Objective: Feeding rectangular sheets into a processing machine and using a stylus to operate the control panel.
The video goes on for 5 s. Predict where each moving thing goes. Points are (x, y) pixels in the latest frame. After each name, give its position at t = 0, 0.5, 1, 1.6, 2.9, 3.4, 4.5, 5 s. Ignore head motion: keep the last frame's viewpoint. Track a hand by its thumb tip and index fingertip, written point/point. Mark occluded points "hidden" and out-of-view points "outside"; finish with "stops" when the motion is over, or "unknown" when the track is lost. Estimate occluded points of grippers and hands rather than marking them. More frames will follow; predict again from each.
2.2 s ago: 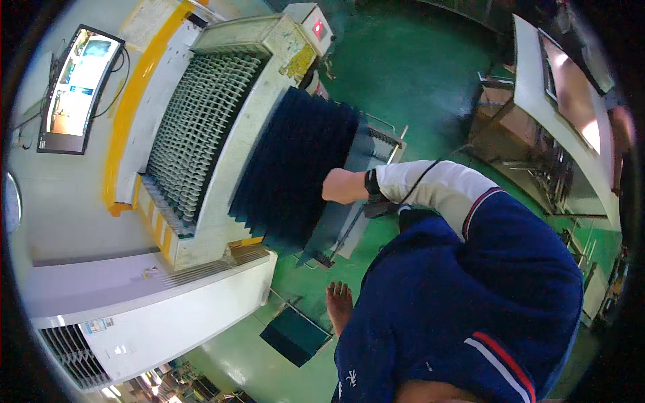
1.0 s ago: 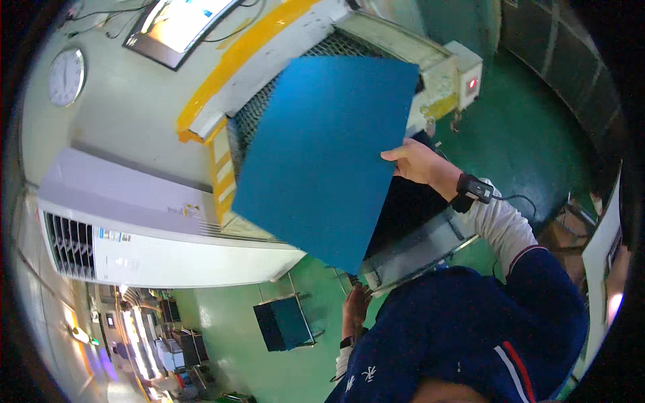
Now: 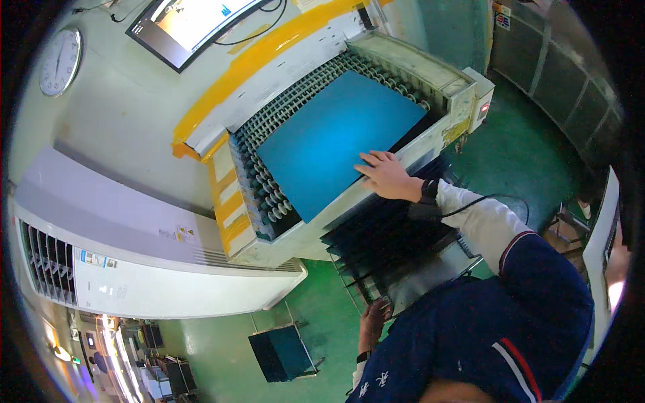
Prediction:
blue rectangular sheet: (338, 139) (327, 123) (321, 96) stops
blue rectangular sheet: hidden hidden hidden hidden (423, 237) (423, 237) (427, 237) (450, 226)
left hand: (377, 304)/(382, 301) (379, 305)/(384, 301) (393, 284)/(390, 278) (422, 264)/(417, 259) (418, 272)/(415, 270) (415, 274)/(406, 271) (420, 273)/(413, 274) (405, 274)/(395, 266)
right hand: (366, 181)/(360, 167) (345, 164)/(339, 147) (385, 154)/(385, 151) (488, 134)/(486, 139) (481, 123)/(480, 130) stops

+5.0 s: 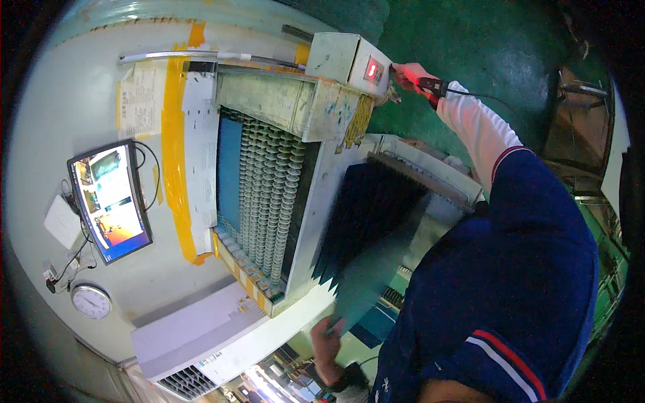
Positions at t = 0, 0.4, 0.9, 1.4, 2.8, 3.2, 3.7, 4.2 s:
blue rectangular sheet: (371, 272) (249, 316) (270, 240) (275, 202) (263, 188) (261, 187) (251, 180) (251, 180)
left hand: (343, 324)/(336, 319) (266, 378)/(259, 365) (288, 298)/(288, 293) (288, 252)/(291, 245) (300, 225)/(286, 221) (296, 220)/(281, 217) (315, 224)/(297, 218) (380, 261)/(360, 251)

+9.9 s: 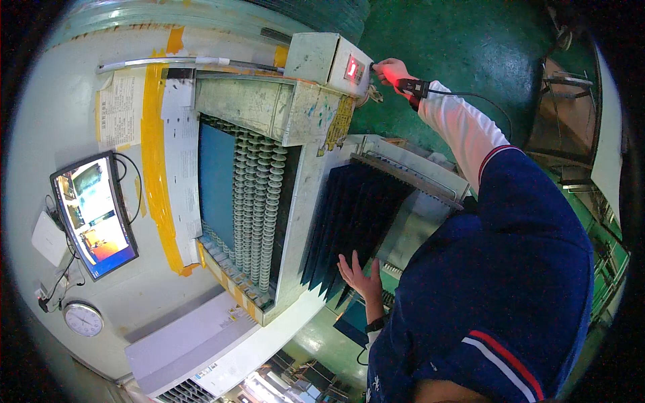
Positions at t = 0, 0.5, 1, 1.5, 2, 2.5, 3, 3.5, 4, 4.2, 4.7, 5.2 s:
blue rectangular sheet: hidden hidden hidden hidden hidden (377, 243) (377, 243) (386, 244) (391, 243) (393, 237) (394, 219) (371, 233)
left hand: (376, 260)/(356, 253) (375, 261)/(355, 252) (376, 261)/(356, 253) (376, 261)/(356, 253) (376, 260)/(356, 253) (376, 261)/(356, 253) (375, 274)/(359, 267) (384, 286)/(375, 277) (389, 290)/(376, 279) (380, 278)/(371, 270) (378, 259)/(371, 257) (351, 283)/(339, 278)
right hand: (372, 65)/(376, 68) (372, 65)/(376, 68) (372, 65)/(377, 67) (371, 66)/(376, 68) (372, 65)/(376, 68) (398, 99)/(402, 102) (469, 143)/(474, 148) (490, 186)/(492, 193) (499, 231)/(501, 232) (494, 232)/(496, 232) (502, 231)/(504, 230) (519, 222)/(520, 223)

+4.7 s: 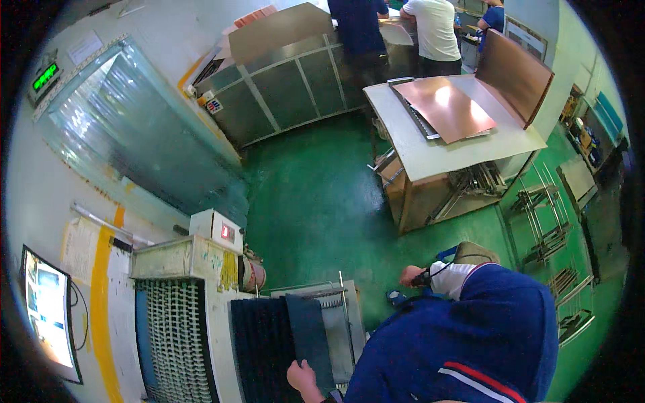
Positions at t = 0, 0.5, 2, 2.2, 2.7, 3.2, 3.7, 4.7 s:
blue rectangular sheet: (308, 338) (291, 346) (192, 365) (180, 355) (176, 354) (173, 352) (166, 348) (158, 347)
left hand: (305, 363)/(299, 365) (280, 376)/(269, 379) (216, 386)/(215, 382) (199, 373)/(200, 366) (194, 364)/(197, 361) (200, 363)/(189, 364) (195, 364)/(184, 364) (302, 366)/(282, 364)
right hand: (403, 286)/(406, 285) (419, 273)/(422, 273) (412, 265)/(415, 266) (417, 266)/(420, 265) (421, 274)/(423, 274) (416, 283)/(420, 281) (415, 291)/(421, 287) (406, 282)/(408, 281)

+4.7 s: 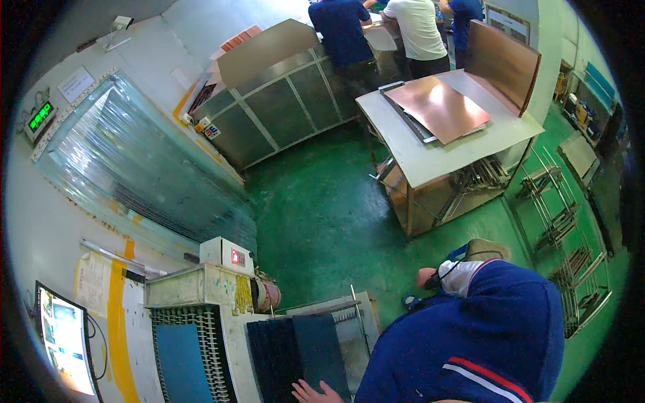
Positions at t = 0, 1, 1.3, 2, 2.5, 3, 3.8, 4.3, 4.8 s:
blue rectangular sheet: (321, 353) (320, 359) (318, 359) (321, 359) (328, 356) (326, 354) (293, 376) (219, 401) (240, 395)
left hand: (321, 382)/(301, 381) (320, 382)/(312, 385) (321, 382)/(310, 385) (320, 382)/(311, 385) (320, 380)/(315, 381) (317, 377)/(314, 380) outside outside outside

